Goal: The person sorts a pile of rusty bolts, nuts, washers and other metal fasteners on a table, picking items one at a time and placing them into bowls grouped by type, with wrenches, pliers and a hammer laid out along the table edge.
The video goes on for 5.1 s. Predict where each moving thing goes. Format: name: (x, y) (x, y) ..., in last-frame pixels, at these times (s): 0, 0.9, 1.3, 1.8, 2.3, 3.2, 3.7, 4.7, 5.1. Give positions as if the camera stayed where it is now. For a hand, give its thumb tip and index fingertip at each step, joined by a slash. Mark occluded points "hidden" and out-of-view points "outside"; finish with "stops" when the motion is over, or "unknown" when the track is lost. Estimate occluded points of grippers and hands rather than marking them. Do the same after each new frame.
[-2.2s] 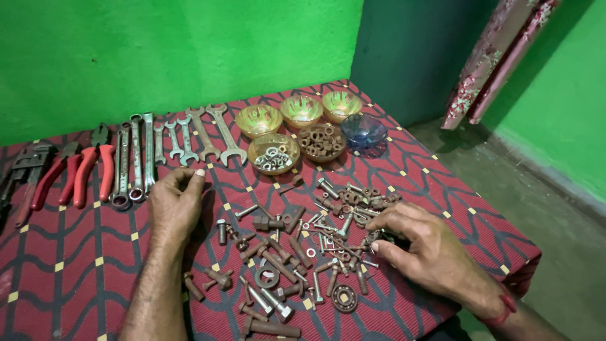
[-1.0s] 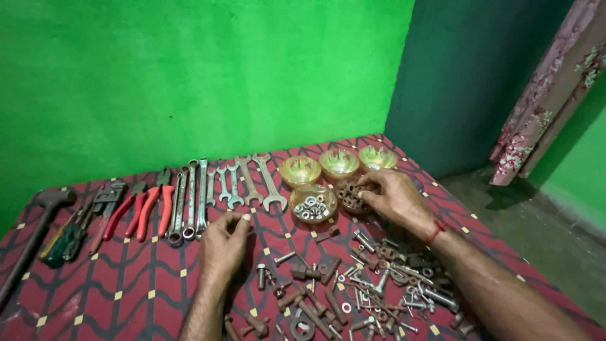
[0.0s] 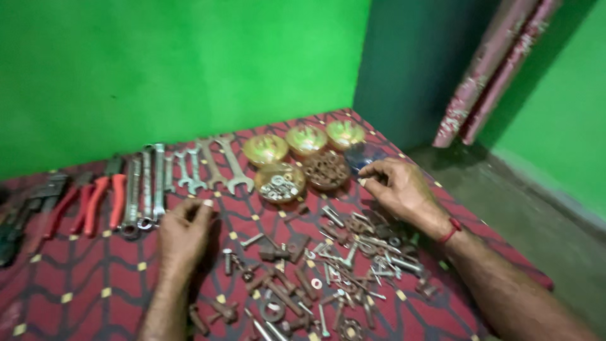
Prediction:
rusty hex nut: hidden (425, 250) (425, 250) (422, 249) (410, 238) (341, 180) (331, 165) hidden hidden
thick silver hex bolt: (405, 266) (405, 266) (405, 266) (405, 266) (405, 266) (405, 266) (405, 266) (406, 279) (406, 285)
right hand: (368, 184)/(366, 174) (423, 250)/(415, 242) (432, 255)/(428, 247) (423, 254)/(421, 243) (419, 242)/(405, 231) (349, 185)/(341, 170) (335, 170)/(330, 154) (398, 265)/(399, 258) (401, 266)/(396, 258)

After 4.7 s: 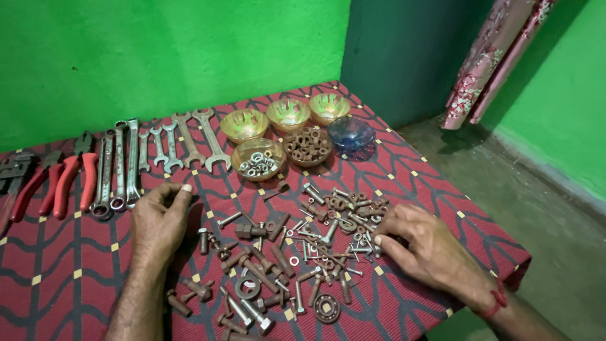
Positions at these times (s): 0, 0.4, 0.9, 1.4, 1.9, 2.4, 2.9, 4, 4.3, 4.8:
small silver nut: hidden hidden hidden hidden hidden (365, 210) (326, 152) (311, 154) stops
right hand: (380, 242)/(381, 235) (383, 243)/(379, 235) (389, 223)/(386, 214) (388, 227)/(386, 217) (383, 227)/(380, 218) (371, 215)/(373, 204) (329, 157)/(330, 149) (333, 166)/(330, 157) (371, 219)/(368, 211) (369, 238)/(363, 229)

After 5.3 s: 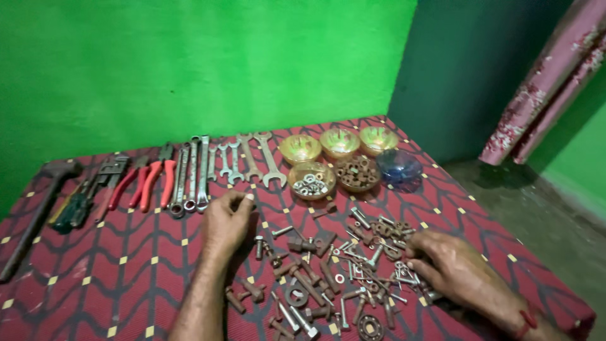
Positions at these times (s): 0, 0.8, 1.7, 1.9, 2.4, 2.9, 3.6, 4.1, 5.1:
small silver nut: hidden hidden hidden hidden hidden (359, 169) (364, 171) (343, 184) hidden
small brown nut: hidden (392, 227) (369, 185) (371, 185) (372, 176) hidden hidden hidden hidden
right hand: (413, 263)/(409, 248) (394, 231)/(393, 216) (373, 185)/(371, 181) (376, 186)/(374, 183) (376, 178)/(375, 172) (363, 173)/(363, 165) (373, 174)/(372, 170) (347, 189)/(341, 181) (407, 225)/(402, 218)

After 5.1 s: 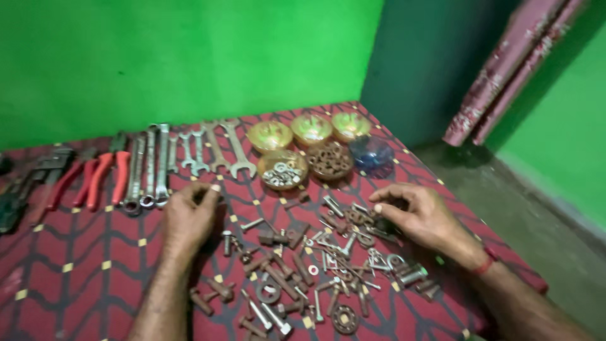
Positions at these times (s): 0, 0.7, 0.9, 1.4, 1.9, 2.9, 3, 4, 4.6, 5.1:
rusty hex nut: hidden hidden hidden hidden hidden (360, 214) (356, 210) (335, 155) hidden hidden
thick silver hex bolt: (414, 277) (410, 276) (403, 279) (392, 281) stops
right hand: (379, 209)/(374, 201) (422, 286)/(417, 267) (412, 284)/(407, 271) (399, 286)/(397, 271) (388, 252)/(380, 240) (361, 220)/(363, 208) (360, 217)/(361, 202) (340, 159)/(339, 146) (360, 222)/(356, 213) (359, 222)/(358, 212)

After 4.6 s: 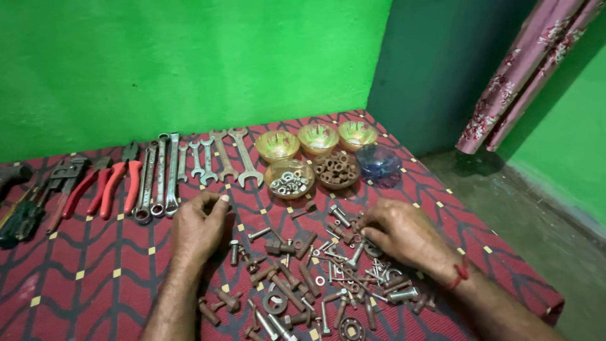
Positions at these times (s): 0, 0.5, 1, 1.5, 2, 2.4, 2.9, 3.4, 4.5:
small rusty nut: (359, 227) (359, 225) (351, 197) (324, 168) (313, 167) hidden hidden hidden hidden
right hand: (366, 233)/(362, 223) (365, 232)/(363, 222) (357, 202)/(357, 194) (330, 173)/(330, 165) (320, 173)/(316, 161) (333, 214)/(334, 206) (321, 278)/(315, 258) (308, 307)/(284, 286) (309, 261)/(303, 239)

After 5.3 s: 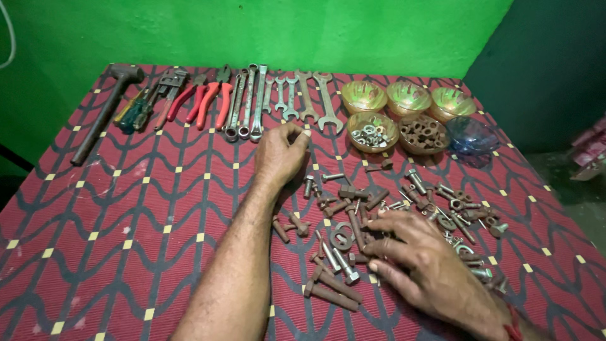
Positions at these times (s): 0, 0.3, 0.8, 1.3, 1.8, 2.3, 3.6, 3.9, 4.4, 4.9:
right hand: (374, 269)/(367, 249) (409, 245)/(407, 231) (451, 245)/(446, 231) (414, 245)/(412, 227) (377, 233)/(369, 215) (392, 220)/(387, 212) (368, 224)/(361, 200) (354, 277)/(345, 245) (381, 277)/(374, 247) (481, 282)/(484, 247)

